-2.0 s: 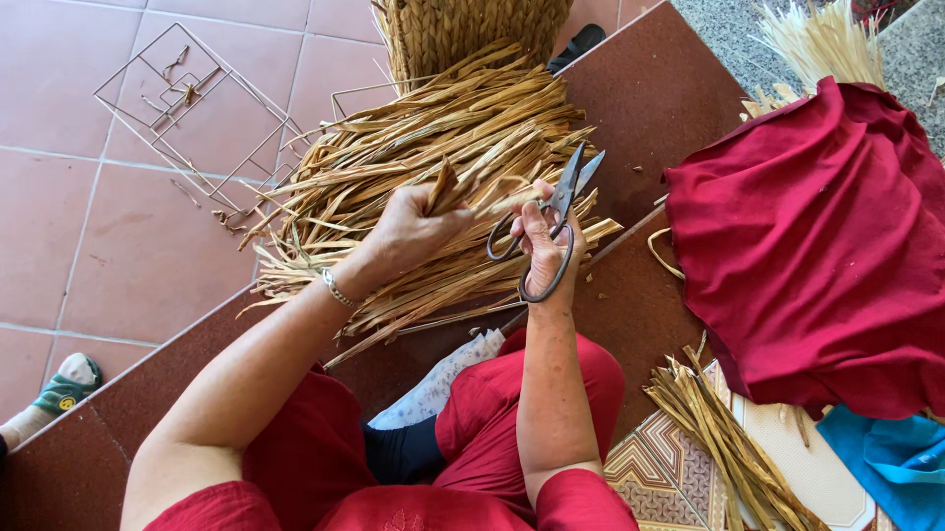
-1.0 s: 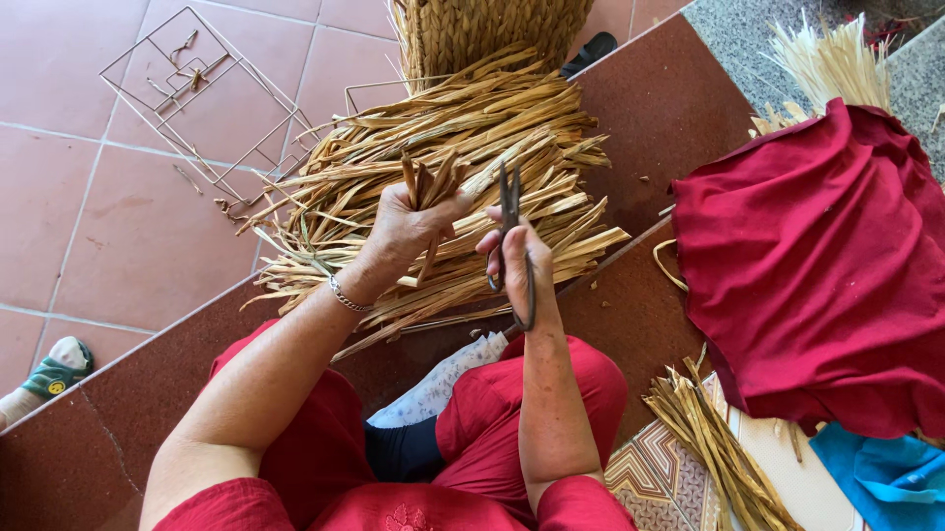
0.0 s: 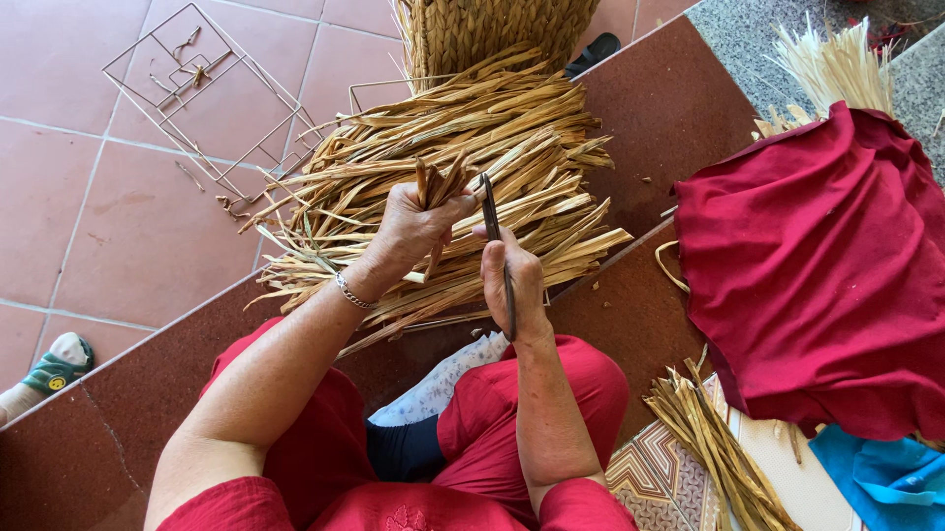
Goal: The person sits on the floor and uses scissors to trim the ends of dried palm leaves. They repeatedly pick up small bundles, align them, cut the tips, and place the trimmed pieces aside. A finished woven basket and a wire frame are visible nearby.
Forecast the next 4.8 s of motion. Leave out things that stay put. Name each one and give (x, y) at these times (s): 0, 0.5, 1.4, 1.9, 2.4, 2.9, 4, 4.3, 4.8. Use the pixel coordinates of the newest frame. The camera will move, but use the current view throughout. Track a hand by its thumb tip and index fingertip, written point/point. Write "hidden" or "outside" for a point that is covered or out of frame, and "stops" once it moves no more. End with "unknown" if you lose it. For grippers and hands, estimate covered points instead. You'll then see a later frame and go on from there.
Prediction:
black metal scissors: (496, 243) (629, 253) (542, 231) (476, 249) (478, 253) (477, 250) (629, 249) (547, 238) (501, 241)
bundle of dried palm leaves: (437, 199) (460, 199) (461, 178) (410, 202) (417, 209) (416, 212) (513, 199) (451, 202) (423, 233)
left hand: (472, 201)/(471, 204) (488, 200)/(477, 201) (489, 193)/(487, 183) (445, 207)/(439, 206) (450, 208)/(452, 218) (447, 218)/(453, 224) (511, 209)/(508, 208) (469, 218)/(472, 218) (436, 251)/(438, 239)
right hand: (495, 243)/(476, 236) (684, 251)/(618, 224) (545, 224)/(522, 212) (469, 245)/(460, 224) (471, 251)/(465, 234) (473, 253)/(463, 237) (664, 245)/(607, 228) (558, 228)/(528, 214) (492, 239)/(484, 222)

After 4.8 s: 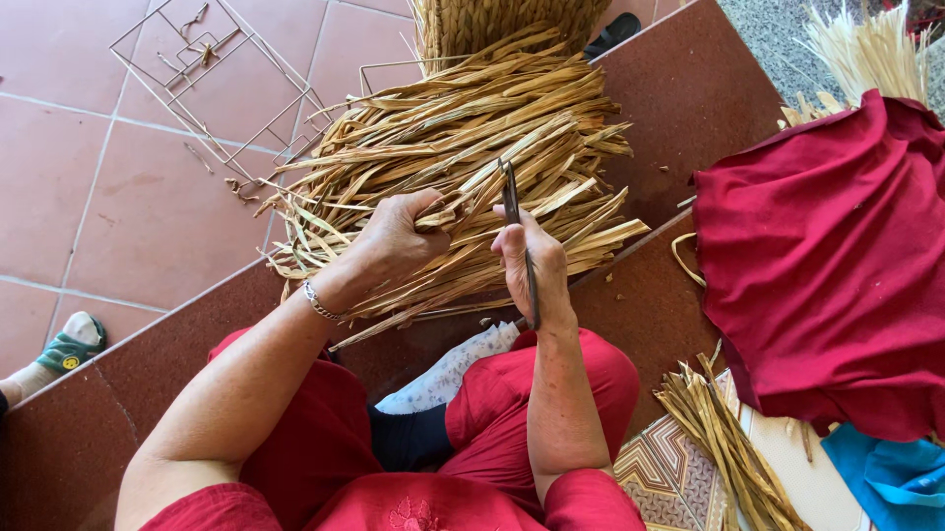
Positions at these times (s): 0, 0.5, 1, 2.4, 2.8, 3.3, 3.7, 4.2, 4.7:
black metal scissors: (517, 229) (487, 245) (485, 239) (482, 241) (481, 244) (483, 245) (482, 244) (614, 229) (653, 237)
bundle of dried palm leaves: (436, 218) (433, 193) (419, 184) (424, 190) (422, 189) (426, 190) (427, 189) (403, 174) (525, 216)
left hand: (448, 237)/(451, 225) (465, 200)/(463, 207) (452, 194)/(445, 195) (453, 191)/(454, 202) (454, 193)/(450, 203) (456, 199)/(452, 214) (457, 201)/(457, 209) (440, 170)/(445, 185) (536, 232)/(520, 220)
right hand: (508, 226)/(499, 208) (476, 239)/(477, 215) (478, 241)/(470, 216) (474, 241)/(469, 226) (475, 243)/(466, 232) (480, 249)/(466, 230) (483, 251)/(465, 226) (660, 232)/(594, 206) (698, 240)/(633, 217)

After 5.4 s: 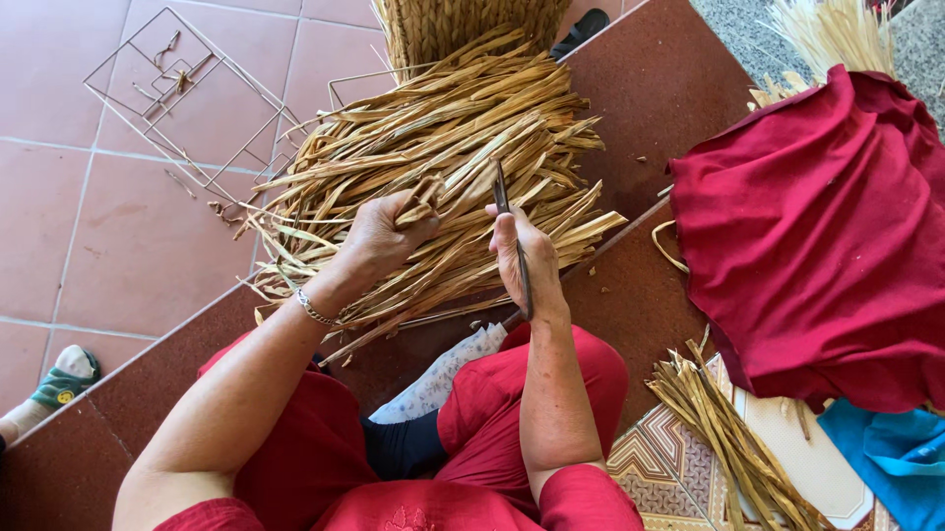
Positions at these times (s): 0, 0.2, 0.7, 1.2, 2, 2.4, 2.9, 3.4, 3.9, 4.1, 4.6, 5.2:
black metal scissors: (509, 229) (508, 223) (464, 237) (463, 237) (615, 219) (576, 202) (542, 186) (485, 191) (511, 192) (507, 190) (484, 203) (470, 230)
bundle of dried palm leaves: (416, 207) (422, 215) (408, 183) (407, 182) (436, 165) (462, 175) (471, 211) (432, 156) (387, 133) (385, 135) (380, 157) (399, 192)
left hand: (439, 222)/(432, 224) (445, 222)/(443, 221) (441, 191)/(433, 206) (442, 196)/(433, 208) (462, 187)/(452, 173) (473, 185)/(467, 179) (476, 225)/(470, 219) (452, 150)/(457, 117) (414, 131)/(419, 109) (411, 134)/(415, 127) (415, 152)/(418, 160) (435, 193)/(429, 200)
right hand: (507, 217)/(492, 210) (501, 216)/(490, 212) (455, 234)/(450, 215) (459, 238)/(451, 224) (667, 218)/(598, 201) (591, 178)/(559, 182) (509, 176)/(517, 166) (452, 189)/(460, 176) (485, 192)/(506, 173) (482, 194)/(498, 172) (497, 206)/(466, 176) (460, 239)/(454, 199)

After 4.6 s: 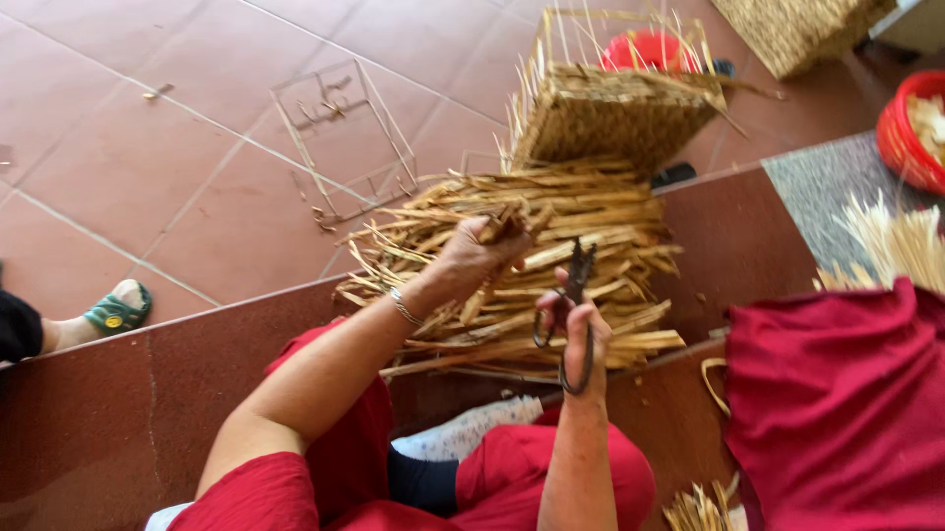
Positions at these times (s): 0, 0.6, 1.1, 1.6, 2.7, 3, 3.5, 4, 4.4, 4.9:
black metal scissors: (571, 302) (555, 320) (541, 323) (539, 325) (582, 309) (587, 310) (592, 306) (552, 274) (550, 280) (545, 306)
bundle of dried palm leaves: (499, 236) (516, 271) (517, 271) (516, 266) (528, 272) (530, 274) (531, 268) (427, 221) (257, 167) (373, 264)
left hand: (529, 242)/(528, 248) (536, 280)/(529, 284) (531, 278)/(529, 283) (531, 279)/(528, 284) (552, 285)/(556, 282) (556, 290)/(555, 288) (554, 279)/(552, 277) (486, 211)/(473, 198) (342, 102)/(321, 109) (509, 95)/(491, 128)
right hand: (586, 309)/(560, 274) (547, 326)/(545, 290) (527, 327)/(542, 293) (531, 327)/(536, 297) (570, 299)/(564, 285) (556, 297)/(573, 279) (565, 293)/(576, 275) (536, 285)/(557, 252) (524, 288)/(543, 270) (370, 266)/(402, 185)

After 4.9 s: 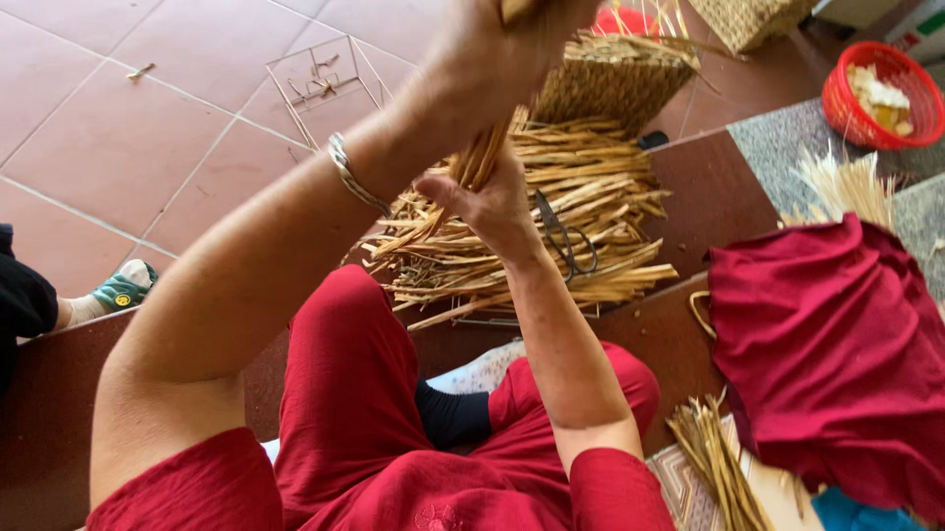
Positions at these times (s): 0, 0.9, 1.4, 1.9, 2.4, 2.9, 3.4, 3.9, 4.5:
black metal scissors: (558, 233) (558, 233) (558, 233) (558, 233) (557, 251) (578, 261) (667, 256) (691, 260) (661, 269)
bundle of dried palm leaves: (484, 140) outside outside outside (778, 411) stops
thick handful of dried palm leaves: hidden hidden hidden hidden (534, 279) (519, 283) (505, 281) (505, 196) (532, 224)
left hand: (568, 17)/(545, 51) (605, 315)/(606, 319) (590, 327)/(592, 314) (491, 223)/(494, 217) (494, 343)/(507, 255) (480, 313)/(495, 245) (474, 315)/(508, 248) (487, 195)/(515, 173) (455, 298)/(466, 252)
right hand: (428, 189)/(447, 121) outside outside (725, 521)/(757, 505) (553, 281)/(569, 257) (575, 280)/(581, 257) (645, 276)/(660, 256) (663, 277)/(680, 256) (679, 269)/(652, 250)

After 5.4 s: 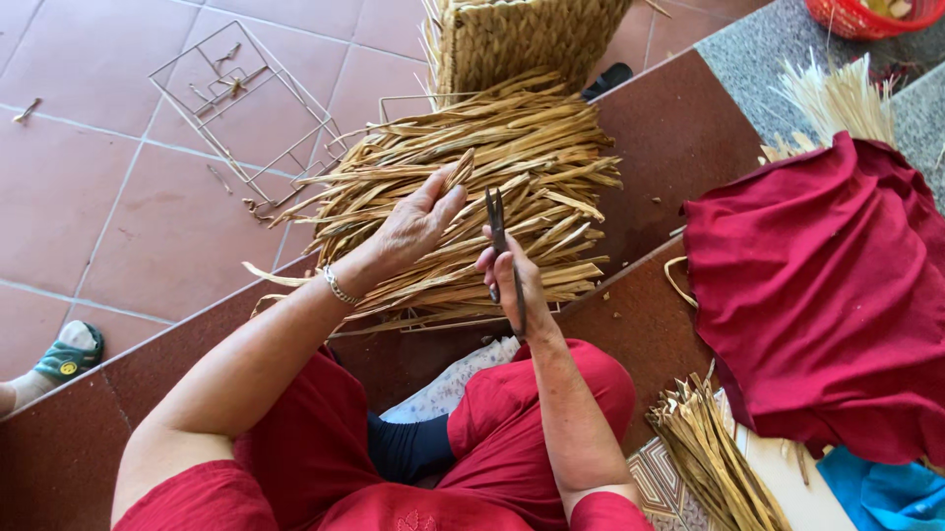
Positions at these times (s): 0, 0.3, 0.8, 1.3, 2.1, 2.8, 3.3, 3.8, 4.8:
black metal scissors: (501, 251) (474, 240) (478, 261) (475, 268) (471, 271) (618, 251) (574, 239) (502, 241) (489, 265)
few dried palm leaf strips: (447, 184) (431, 176) (441, 218) (445, 223) (443, 227) (418, 196) (484, 180) (442, 193) (442, 217)
left hand: (460, 192)/(464, 166) (438, 184)/(447, 174) (455, 215)/(459, 217) (458, 221)/(463, 225) (453, 228)/(459, 231) (440, 205)/(438, 201) (507, 194)/(497, 189) (465, 197)/(467, 199) (468, 217)/(469, 229)
right hand: (507, 254)/(489, 229) (476, 251)/(464, 213) (471, 274)/(467, 229) (458, 278)/(472, 238) (457, 280)/(465, 242) (662, 248)/(604, 218) (561, 229)/(557, 224) (506, 240)/(490, 216) (477, 264)/(479, 239)

